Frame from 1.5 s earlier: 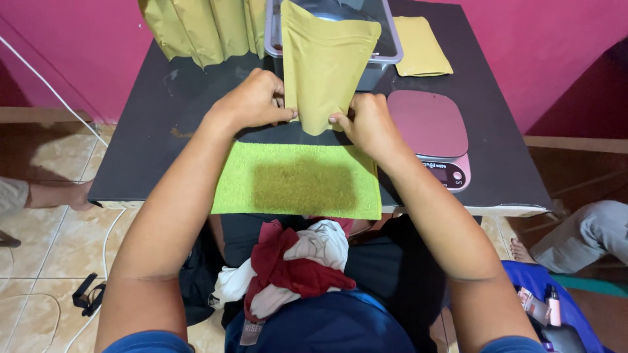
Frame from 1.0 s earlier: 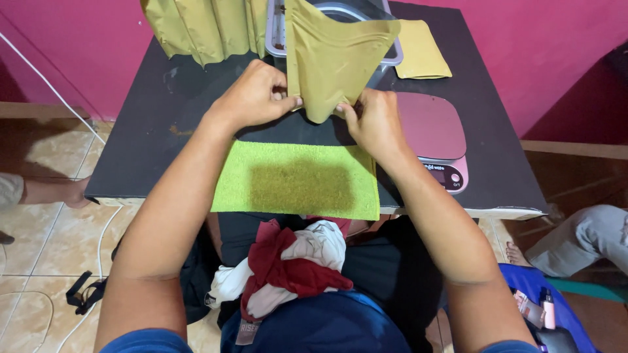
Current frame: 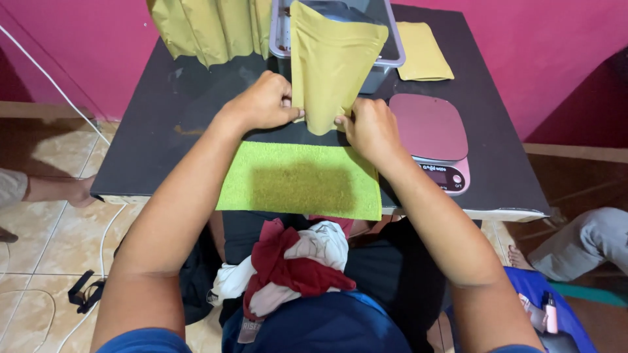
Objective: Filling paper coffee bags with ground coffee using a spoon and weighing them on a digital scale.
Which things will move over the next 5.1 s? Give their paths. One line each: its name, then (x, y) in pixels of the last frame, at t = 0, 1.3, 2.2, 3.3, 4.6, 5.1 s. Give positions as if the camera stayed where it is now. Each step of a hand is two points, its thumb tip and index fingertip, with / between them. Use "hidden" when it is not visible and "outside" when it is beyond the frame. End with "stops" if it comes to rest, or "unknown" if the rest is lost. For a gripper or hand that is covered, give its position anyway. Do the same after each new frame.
yellow paper coffee pouch: (329, 67) (334, 68) (331, 66) (491, 70) (493, 78) (493, 78)
left hand: (298, 112)/(290, 114) (298, 110)/(285, 115) (303, 112)/(293, 107) (326, 102)/(328, 67) (304, 81)/(304, 93) (314, 86)/(313, 97)
right hand: (341, 119)/(352, 121) (343, 120)/(356, 122) (341, 118)/(354, 119) (464, 114)/(475, 99) (551, 110)/(558, 89) (535, 123)/(549, 90)

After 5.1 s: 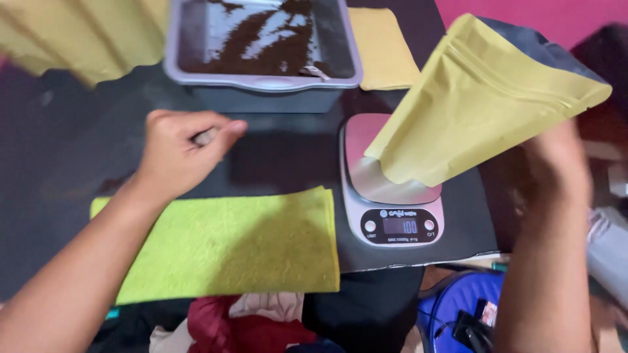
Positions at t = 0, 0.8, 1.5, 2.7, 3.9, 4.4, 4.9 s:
yellow paper coffee pouch: (476, 103) (261, 118) (247, 116) (190, 149) stops
white plastic spoon: (315, 73) hidden hidden (320, 27) hidden hidden hidden
gray plastic tub of ground coffee: (263, 41) (263, 41) (263, 41) (244, 17) (272, 4) (249, 19) (215, 4)
left hand: (235, 120)/(237, 135) (253, 193)/(240, 91) (245, 159)/(236, 106) (192, 33)/(184, 61) (197, 45)/(198, 58) (190, 29)/(180, 54) (185, 21)/(172, 52)
right hand: (515, 151)/(533, 112) (258, 153)/(270, 103) (331, 50)/(327, 36) (355, 33)/(350, 23) (351, 61)/(351, 78) (326, 52)/(350, 47) (316, 44)/(327, 47)

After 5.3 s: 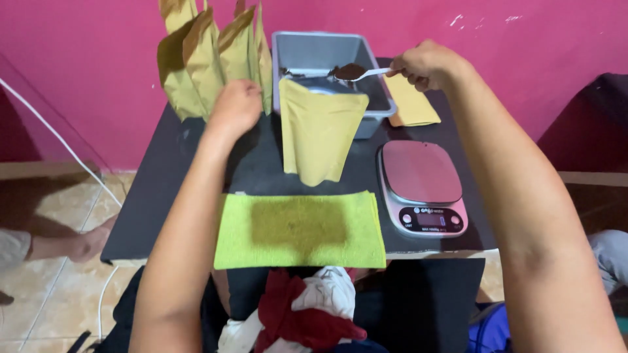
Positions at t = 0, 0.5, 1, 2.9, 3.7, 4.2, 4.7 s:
yellow paper coffee pouch: (318, 131) (318, 131) (307, 112) (302, 111) (290, 107) stops
white plastic spoon: (370, 73) (373, 68) (381, 43) hidden (343, 102) (358, 65) (324, 60)
left hand: (258, 89)/(262, 102) (381, 128)/(262, 103) (325, 118)/(276, 68) (321, 115)/(272, 65) (308, 117)/(259, 61) (319, 116)/(263, 63) (324, 114)/(263, 62)
right hand: (392, 69)/(394, 75) (401, 60)/(397, 71) (413, 37)/(409, 48) unknown

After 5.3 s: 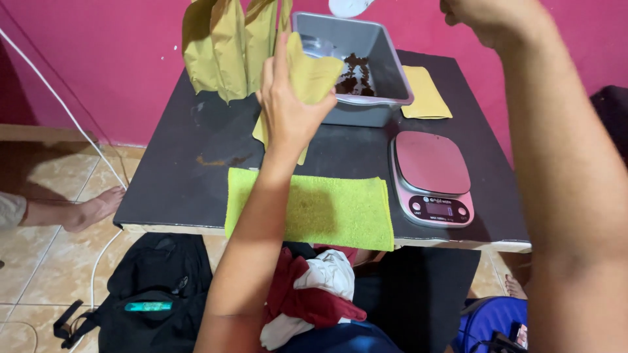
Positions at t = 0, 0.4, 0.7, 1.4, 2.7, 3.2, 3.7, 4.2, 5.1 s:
yellow paper coffee pouch: (309, 86) (368, 70) (461, 81) (460, 119) (460, 119) (460, 119) (395, 84) (352, 115) (361, 108)
white plastic spoon: (355, 5) (399, 86) hidden hidden (396, 95) (396, 95) hidden hidden hidden
left hand: (334, 93)/(286, 33) (400, 70)/(345, 8) (493, 84)/(447, 25) (423, 80)/(387, 33) (403, 112)/(408, 94) (409, 125)/(419, 106) (344, 115)/(346, 117) (316, 148)/(315, 138) (323, 147)/(321, 140)
right hand: outside/(435, 9) (403, 71)/(408, 72) (484, 64)/(475, 86) (499, 104)/(495, 115) (481, 119)/(498, 136) (462, 168)/(461, 146) (397, 129)/(399, 121) (355, 154)/(359, 136) (366, 153)/(367, 141)

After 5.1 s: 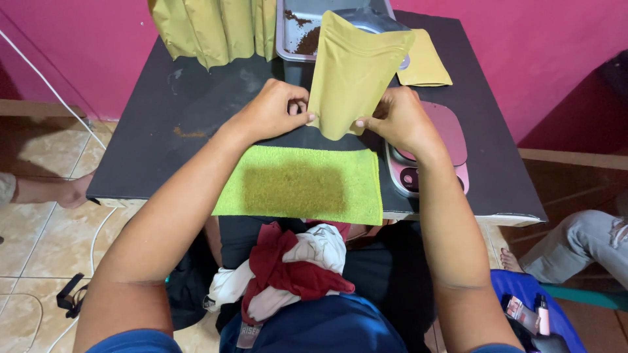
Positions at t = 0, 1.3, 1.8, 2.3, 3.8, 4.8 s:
yellow paper coffee pouch: (353, 76) (361, 77) (361, 57) (358, 77) (346, 77) (346, 82)
left hand: (313, 121)/(311, 114) (317, 115)/(319, 88) (312, 96)/(312, 94) (314, 110)/(312, 104) (311, 103)/(303, 100) (303, 95)/(301, 88)
right hand: (359, 127)/(361, 114) (362, 124)/(364, 106) (366, 107)/(368, 101) (366, 118)/(368, 107) (362, 107)/(362, 108) (362, 103)/(365, 94)

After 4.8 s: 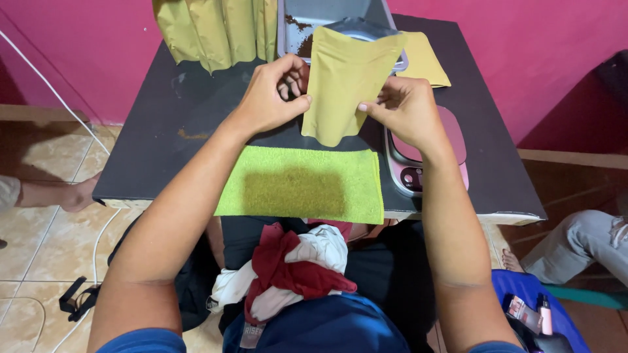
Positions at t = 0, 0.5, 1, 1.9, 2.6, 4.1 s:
yellow paper coffee pouch: (347, 83) (350, 69) (346, 81) (351, 73) (347, 69) (355, 111)
left hand: (305, 96)/(303, 90) (308, 93)/(299, 96) (310, 110)/(306, 100) (309, 102)/(304, 97) (305, 90)/(299, 89) (313, 124)/(308, 117)
right hand: (362, 104)/(365, 95) (364, 100)/(364, 104) (360, 116)/(358, 102) (362, 104)/(364, 96) (364, 94)/(362, 96) (360, 138)/(355, 110)

